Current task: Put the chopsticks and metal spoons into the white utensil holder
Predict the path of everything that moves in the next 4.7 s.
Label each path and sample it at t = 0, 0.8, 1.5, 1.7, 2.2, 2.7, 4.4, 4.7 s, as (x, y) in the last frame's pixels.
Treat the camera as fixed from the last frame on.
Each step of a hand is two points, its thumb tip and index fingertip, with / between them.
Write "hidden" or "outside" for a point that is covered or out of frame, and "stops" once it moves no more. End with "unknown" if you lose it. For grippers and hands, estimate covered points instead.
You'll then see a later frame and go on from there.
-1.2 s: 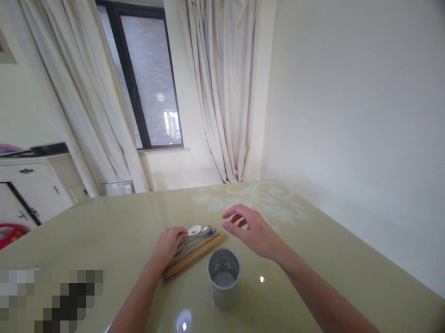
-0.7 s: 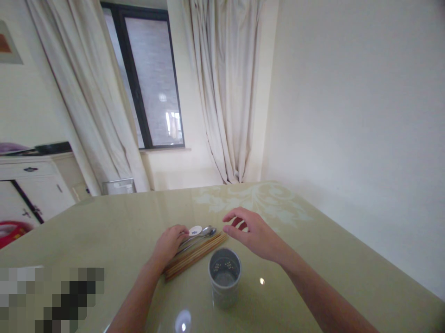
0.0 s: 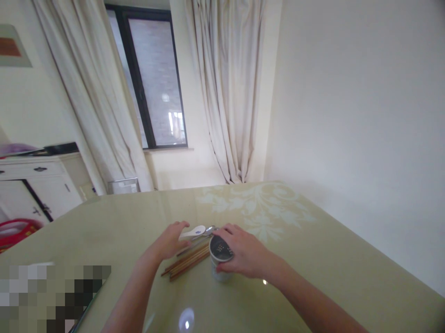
white utensil holder: (221, 257) (218, 254) (214, 251) stops
left hand: (187, 240)/(190, 227) (164, 236)/(170, 231) (156, 242)/(165, 234) (157, 242)/(166, 234) (175, 260)/(182, 249) outside/(266, 304) (256, 325)/(263, 303) (233, 312)/(245, 304)
right hand: (217, 274)/(211, 235) (224, 274)/(209, 231) (218, 269)/(208, 227) (217, 269)/(209, 227) (230, 278)/(225, 256) (218, 327)/(208, 302) unknown

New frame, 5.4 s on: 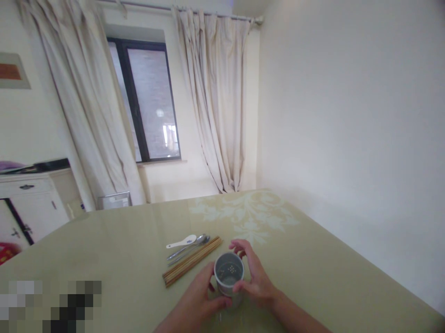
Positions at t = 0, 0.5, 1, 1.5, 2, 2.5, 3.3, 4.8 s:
dark wooden chopstick: hidden hidden (190, 277) (213, 222) (227, 237) (221, 248) stops
light wooden chopstick: hidden hidden hidden hidden hidden hidden (213, 225) (225, 244)
left hand: (227, 303)/(228, 267) (202, 258)/(203, 256) (203, 254)/(203, 258) (205, 221)/(206, 230) (196, 261)/(197, 261) (196, 263)/(197, 264) (215, 228)/(213, 229) (192, 261)/(195, 259)
right hand: (236, 293)/(231, 247) (229, 304)/(227, 250) (236, 248)/(229, 225) (224, 201)/(222, 207) (223, 215)/(225, 223) (219, 229)/(222, 240) (220, 215)/(218, 221) (219, 226)/(224, 233)

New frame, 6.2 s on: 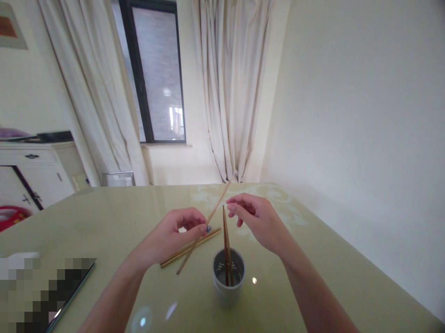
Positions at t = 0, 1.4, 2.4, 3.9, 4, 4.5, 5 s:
light wooden chopstick: (204, 228) (231, 242) (233, 246) hidden hidden hidden hidden
light wooden chopstick: hidden hidden (192, 241) (237, 237) (237, 237) (235, 240) hidden
dark wooden chopstick: hidden hidden (195, 243) (195, 243) (195, 243) (195, 244) (211, 224)
left hand: (207, 226)/(205, 232) (188, 248)/(190, 248) (196, 237)/(193, 241) (186, 247)/(190, 246) (186, 247)/(190, 246) (189, 250)/(191, 251) (210, 228)/(207, 232)
right hand: (230, 205)/(228, 210) (230, 218)/(230, 229) (232, 225)/(237, 237) (232, 212)/(236, 224) (231, 213)/(237, 226) (229, 217)/(238, 231) (229, 205)/(228, 213)

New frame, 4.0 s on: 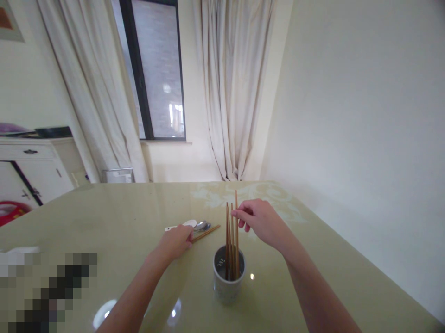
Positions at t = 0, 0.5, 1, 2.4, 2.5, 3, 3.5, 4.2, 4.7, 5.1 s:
dark wooden chopstick: (195, 240) (195, 240) (211, 221) (224, 241) (223, 241) (224, 241) (225, 241) hidden hidden hidden
light wooden chopstick: hidden hidden (189, 243) (196, 241) (197, 241) (225, 211) (235, 219) (221, 241) hidden hidden
metal spoon: hidden hidden hidden hidden hidden hidden (192, 229) (191, 231) (197, 220) (221, 207)
left hand: (186, 244)/(190, 243) (189, 246)/(191, 247) (210, 225)/(207, 229) (187, 245)/(190, 246) (188, 243)/(190, 245) (219, 222)/(218, 226) (185, 234)/(187, 236) (183, 241)/(186, 243) (194, 227)/(191, 230) (206, 224)/(202, 226)
right hand: (232, 211)/(237, 223) (230, 215)/(238, 228) (230, 203)/(229, 210) (225, 220)/(230, 239) (225, 221)/(231, 238) (232, 199)/(229, 205) (236, 207)/(236, 218) (223, 223)/(228, 239) (228, 207)/(230, 223) (236, 196)/(243, 198)

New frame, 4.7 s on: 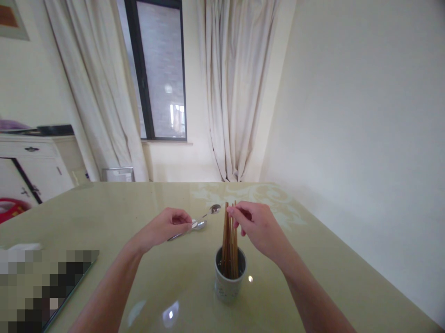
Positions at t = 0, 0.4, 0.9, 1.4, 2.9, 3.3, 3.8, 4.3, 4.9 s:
metal spoon: (198, 219) (223, 207) (252, 217) (246, 222) (245, 220) (247, 219) (241, 233) (240, 242) (238, 242)
left hand: (195, 227)/(192, 230) (209, 224)/(203, 225) (224, 220)/(219, 214) (238, 229)/(240, 227) (243, 236)/(241, 230) (242, 237)/(243, 234) (240, 240)/(238, 230) (236, 233)/(236, 231) (184, 233)/(188, 233)
right hand: (229, 208)/(231, 223) (238, 196)/(244, 198) (264, 187)/(263, 186) (250, 196)/(249, 200) (252, 198)/(248, 198) (254, 197)/(251, 198) (246, 208)/(245, 212) (243, 217)/(242, 226) (240, 220)/(241, 231)

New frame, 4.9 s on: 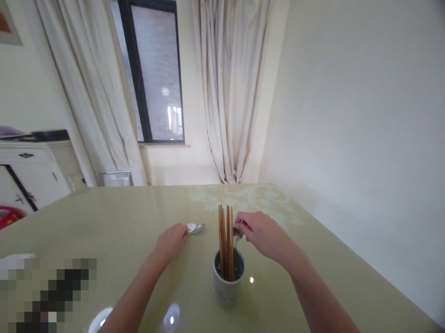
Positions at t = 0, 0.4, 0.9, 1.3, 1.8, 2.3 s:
metal spoon: (191, 232) (190, 231) (191, 239) (196, 246) (217, 217) (231, 239)
left hand: (183, 237)/(186, 237) (180, 237)/(183, 236) (182, 239)/(184, 240) (186, 246)/(189, 246) (212, 223)/(207, 224) (187, 226)/(189, 224)
right hand: (238, 223)/(239, 234) (238, 223)/(240, 235) (240, 219)/(242, 231) (242, 208)/(242, 218) (232, 209)/(229, 198) (235, 213)/(229, 217)

